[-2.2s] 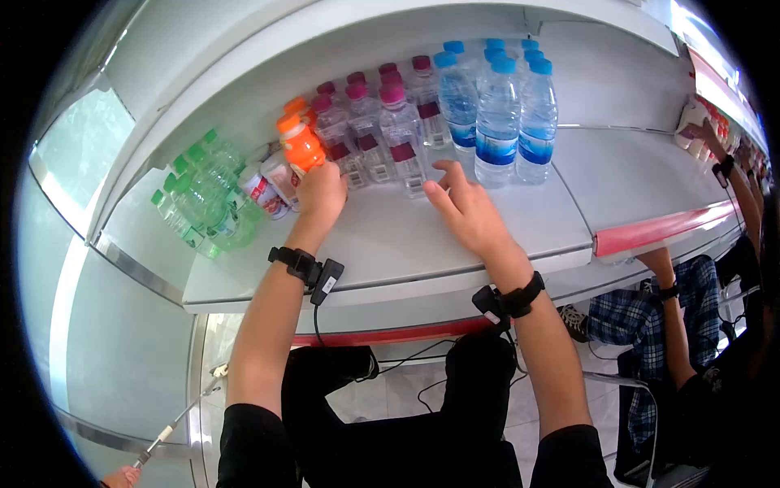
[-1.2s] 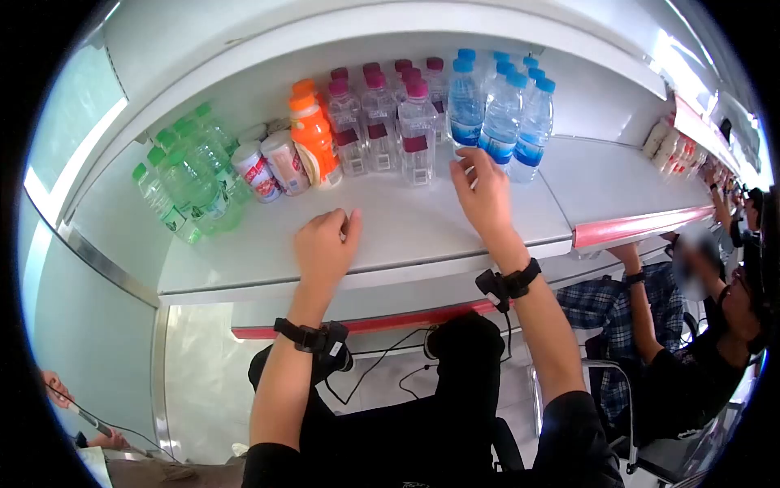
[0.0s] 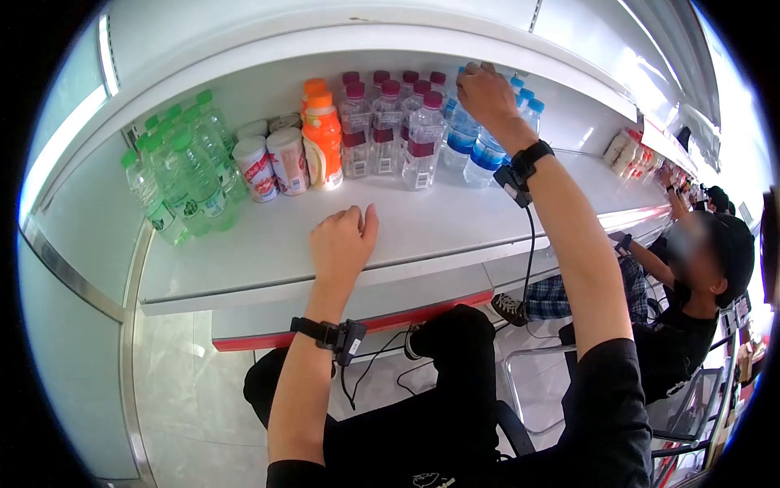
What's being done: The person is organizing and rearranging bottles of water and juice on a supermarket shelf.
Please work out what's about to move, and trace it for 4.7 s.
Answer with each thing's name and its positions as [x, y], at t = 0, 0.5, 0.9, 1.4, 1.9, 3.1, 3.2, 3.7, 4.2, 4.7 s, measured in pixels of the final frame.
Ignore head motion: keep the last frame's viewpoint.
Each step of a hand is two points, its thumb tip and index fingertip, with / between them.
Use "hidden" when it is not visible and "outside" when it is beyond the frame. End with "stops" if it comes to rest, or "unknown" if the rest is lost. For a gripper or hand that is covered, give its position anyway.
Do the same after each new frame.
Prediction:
clear water bottle with purple cap: [438, 93] [438, 93] [438, 93] [438, 93] [438, 93] [439, 95] [440, 96] [439, 95] [442, 110] [458, 106]
left hand: [370, 206]/[355, 228] [370, 206]/[355, 227] [368, 206]/[354, 227] [369, 207]/[356, 228] [370, 206]/[356, 227] [367, 206]/[355, 226] [372, 206]/[360, 226] [373, 210]/[359, 228] [463, 195]/[457, 181] [476, 165]/[455, 149]
right hand: [461, 83]/[463, 81] [464, 83]/[466, 81] [441, 74]/[441, 67] [435, 76]/[439, 71] [435, 77]/[439, 72] [440, 83]/[440, 75] [443, 81]/[442, 75] [444, 85]/[442, 74] [444, 90]/[442, 73] [457, 83]/[462, 65]

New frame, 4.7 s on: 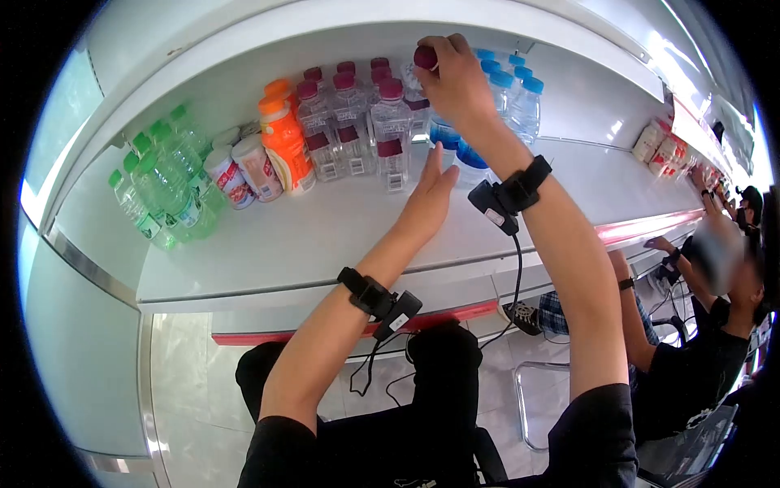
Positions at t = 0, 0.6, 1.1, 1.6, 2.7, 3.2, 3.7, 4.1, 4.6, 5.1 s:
clear water bottle with purple cap: [418, 93] [443, 93] [463, 130] [401, 238] [315, 147] [319, 144] [334, 150] stops
clear water bottle with purple cap: [391, 137] [391, 137] [391, 137] [391, 137] [392, 135] [387, 134] [387, 136] [376, 138] stops
left hand: [454, 163]/[436, 143] [456, 161]/[445, 144] [457, 186]/[451, 158] [388, 236]/[354, 194] [337, 187]/[308, 170] [342, 188]/[303, 160] [341, 183]/[317, 176] [346, 188]/[324, 175] [351, 193]/[322, 168] [354, 182]/[317, 165]
right hand: [420, 64]/[424, 42] [445, 94]/[456, 62] [469, 161]/[486, 133] [433, 286]/[446, 278] [389, 173]/[412, 161] [382, 171]/[406, 166] [382, 170]/[413, 144] [380, 166]/[402, 159] [389, 169]/[403, 162] [550, 142]/[559, 137]

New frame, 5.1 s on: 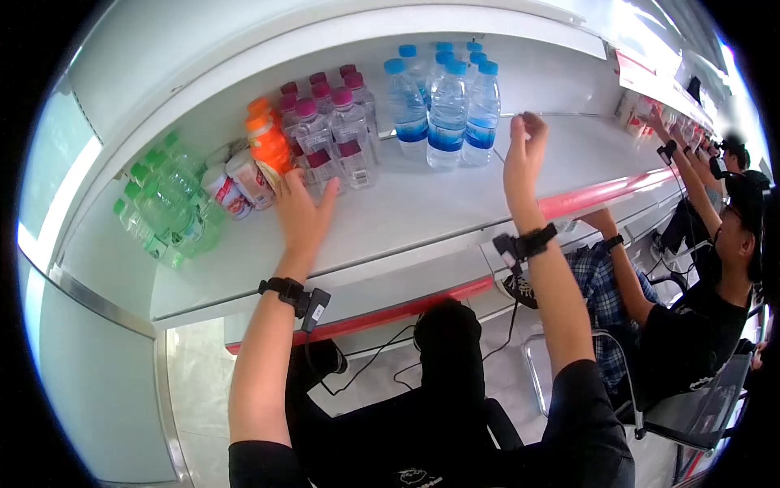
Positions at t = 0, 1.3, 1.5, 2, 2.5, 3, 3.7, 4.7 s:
water bottle with blue cap and label: [447, 117] [448, 116] [448, 120] [414, 116] [407, 116] [407, 118] [402, 121] [402, 122]
water bottle with blue cap and label: [481, 115] [475, 116] [473, 116] stops
left hand: [338, 180]/[303, 170] [464, 147]/[393, 117] [466, 151]/[398, 113] [444, 144]/[393, 116] [425, 145]/[390, 122] [426, 150]/[389, 117] [421, 156]/[379, 126] [416, 165]/[387, 157]
right hand: [511, 117]/[521, 112] [493, 89]/[464, 95] [490, 87]/[458, 90] [471, 91]/[448, 95] [487, 91]/[455, 95] [460, 156]/[481, 127] [459, 157]/[482, 125] [464, 152]/[479, 130]

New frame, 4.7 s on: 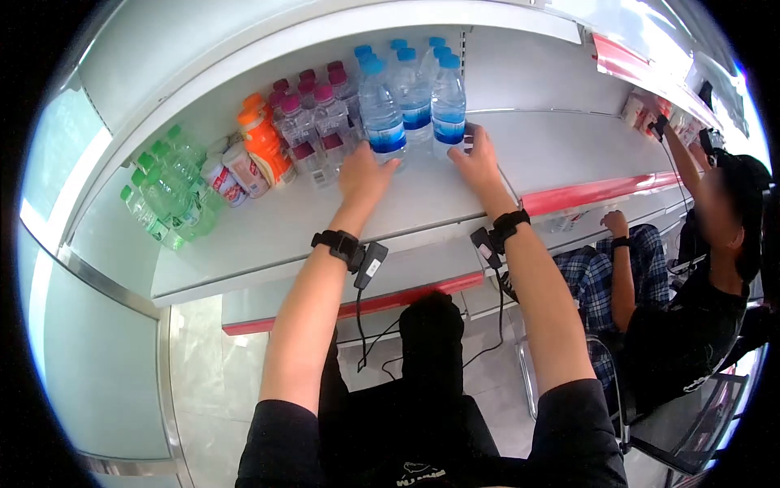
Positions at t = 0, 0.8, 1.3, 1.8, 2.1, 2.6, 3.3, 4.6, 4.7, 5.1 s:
clear water bottle with purple cap: [302, 143] [302, 143] [302, 143] [302, 143] [302, 143] [302, 143] [302, 143] [302, 143] [302, 143] [291, 126]
clear water bottle with purple cap: [333, 133] [333, 133] [333, 133] [333, 133] [333, 133] [333, 133] [331, 132] [268, 181] [262, 185] [262, 187]
water bottle with blue cap and label: [383, 116] [390, 116] [395, 113] stops
water bottle with blue cap and label: [448, 109] [446, 109] [432, 108] [434, 104] [434, 110] stops
left hand: [397, 157]/[370, 149] [402, 163]/[370, 145] [406, 148]/[378, 140] [405, 147]/[376, 130] [370, 176]/[360, 172] [241, 200]/[253, 217] [259, 201]/[265, 218] [274, 215]/[255, 197] [270, 212]/[250, 198] [279, 212]/[252, 197]
right hand: [447, 145]/[464, 123] [446, 143]/[466, 118] [440, 144]/[454, 130] [438, 147]/[455, 129] [437, 147]/[457, 128] [471, 127]/[483, 126] [324, 155]/[345, 132] [276, 217]/[301, 187] [284, 215]/[297, 194] [297, 171]/[304, 146]

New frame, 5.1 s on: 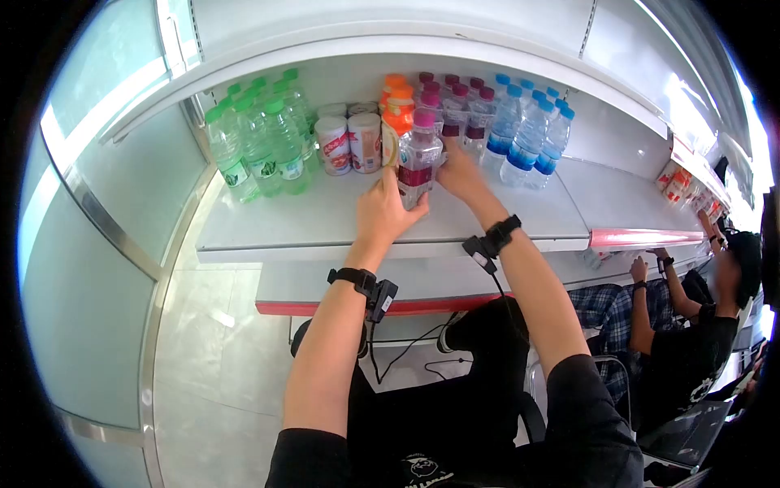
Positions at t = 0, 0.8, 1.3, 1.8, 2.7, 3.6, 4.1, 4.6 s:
clear water bottle with purple cap: [431, 117] [486, 138] [483, 138] [477, 137] stops
clear water bottle with purple cap: [418, 162] [410, 162] [431, 154] [430, 135] [438, 137] stops
left hand: [424, 192]/[397, 169] [419, 192]/[391, 160] [440, 175]/[416, 148] [436, 159]/[420, 149] [431, 157]/[417, 136] [430, 167]/[424, 146] [442, 172]/[450, 130] [439, 168]/[424, 135]
right hand: [429, 160]/[438, 140] [469, 163]/[494, 151] [472, 164]/[493, 149] [471, 167]/[492, 148] [468, 164]/[484, 141] [465, 164]/[484, 145] [469, 171]/[477, 132] [465, 168]/[491, 136]

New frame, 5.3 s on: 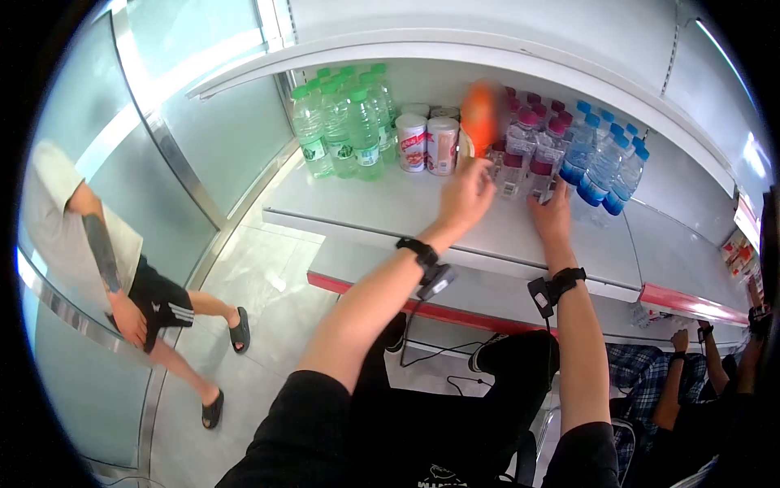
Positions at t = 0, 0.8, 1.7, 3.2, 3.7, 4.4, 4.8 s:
green water bottle: [366, 135] [350, 141] [292, 149] [294, 149] [293, 149] [314, 130] [314, 130]
green water bottle: [339, 133] [339, 133] [339, 133] [339, 133] [339, 133] [357, 146] [366, 133]
left hand: [488, 176]/[487, 160] [371, 157]/[343, 145] [308, 169]/[292, 161] [310, 176]/[291, 173] [310, 175]/[292, 172] [361, 181]/[341, 172] [373, 166]/[350, 163]

